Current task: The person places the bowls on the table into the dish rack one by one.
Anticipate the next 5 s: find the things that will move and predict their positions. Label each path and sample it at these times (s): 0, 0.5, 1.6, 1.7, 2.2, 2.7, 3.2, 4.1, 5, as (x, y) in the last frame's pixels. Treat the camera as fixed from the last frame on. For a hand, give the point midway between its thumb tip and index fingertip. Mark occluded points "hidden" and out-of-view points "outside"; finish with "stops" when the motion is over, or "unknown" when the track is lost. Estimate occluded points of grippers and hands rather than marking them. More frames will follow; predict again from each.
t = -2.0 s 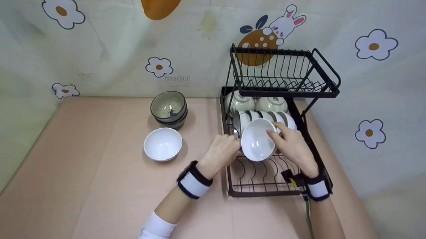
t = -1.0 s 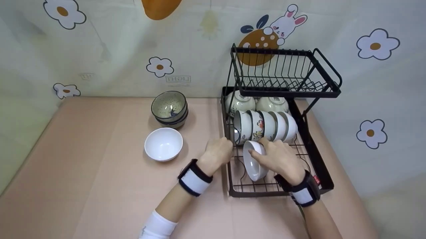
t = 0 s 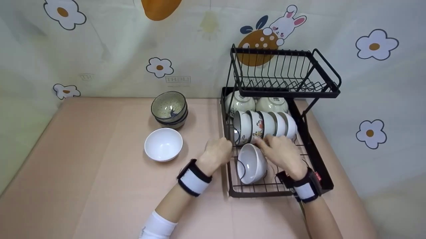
white bowl: (163, 145) (163, 145) (162, 145) (164, 147) (185, 136) (216, 122) (243, 123) (262, 129) (278, 132)
left hand: (224, 155) (202, 142) (183, 140) (184, 140) (195, 141) (212, 137) (230, 142) (247, 151) (227, 160)
right hand: (256, 146) (270, 133) (270, 132) (270, 132) (270, 132) (268, 134) (268, 124) (278, 118) (289, 118)

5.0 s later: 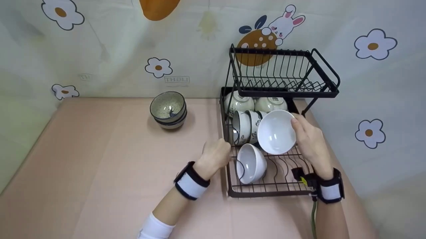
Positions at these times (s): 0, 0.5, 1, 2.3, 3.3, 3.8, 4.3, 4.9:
white bowl: (277, 132) (278, 140) (271, 156) (265, 164) stops
green speckled bowl with blue rim: (168, 107) (168, 107) (168, 107) (168, 107) (168, 107) (168, 105) (167, 106) (175, 98)
left hand: (226, 160) (225, 161) (224, 161) (225, 160) (184, 110) (175, 121) (173, 122) (178, 116)
right hand: (288, 118) (281, 126) (267, 142) (260, 143) (267, 139) stops

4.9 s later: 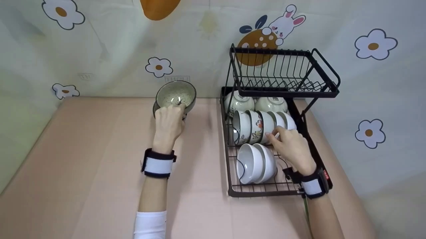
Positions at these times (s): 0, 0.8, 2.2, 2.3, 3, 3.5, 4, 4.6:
green speckled bowl with blue rim: (176, 98) (216, 109) (263, 129) (264, 129) (283, 130) (287, 141) (279, 152) (276, 161)
left hand: (178, 116) (207, 127) (252, 149) (252, 149) (227, 140) (225, 153) stops
right hand: (267, 137) (270, 126) (274, 117) (275, 117) (293, 116) (292, 123) (277, 136) (267, 142)

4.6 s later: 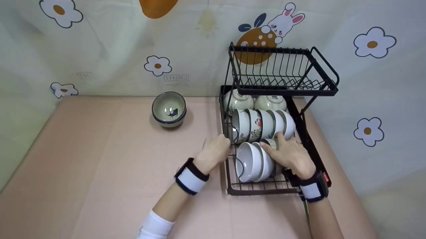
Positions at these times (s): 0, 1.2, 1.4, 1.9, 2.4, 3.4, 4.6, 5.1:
green speckled bowl with blue rim: (169, 108) (169, 108) (169, 108) (169, 108) (169, 106) (172, 104) (232, 113) (254, 126)
left hand: (223, 152) (218, 144) (204, 126) (180, 116) (179, 121) (175, 118) (225, 132) (244, 146)
right hand: (266, 141) (277, 138) (278, 136) (277, 135) (276, 135) (276, 134) (270, 126) (267, 123)

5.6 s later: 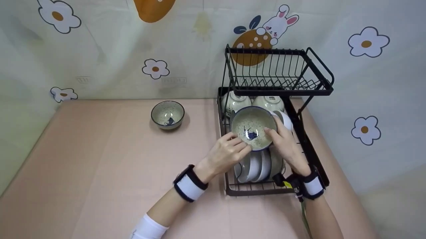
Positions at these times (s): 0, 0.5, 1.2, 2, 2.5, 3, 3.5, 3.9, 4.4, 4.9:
green speckled bowl with blue rim: (254, 128) (256, 129) (276, 125) (291, 136) (291, 147) (283, 153) (283, 155) (283, 160) stops
left hand: (247, 149) (252, 151) (237, 141) (222, 156) stops
right hand: (264, 122) (267, 121) (285, 114) (292, 121) (284, 131) (274, 138) (273, 138) stops

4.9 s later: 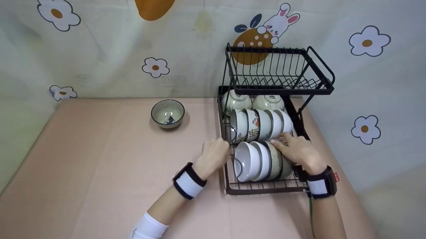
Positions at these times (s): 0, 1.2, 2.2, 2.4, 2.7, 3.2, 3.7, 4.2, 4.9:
green speckled bowl with blue rim: (168, 114) (167, 112) (166, 116) (171, 118) (179, 112) (205, 110) (232, 119) (248, 126) (259, 131)
left hand: (224, 153) (172, 125) (165, 128) (169, 126) (176, 123) (197, 126) (220, 135) (235, 143) (246, 148)
right hand: (272, 140) (277, 129) (275, 130) (275, 130) (275, 130) (273, 128) (270, 126) stops

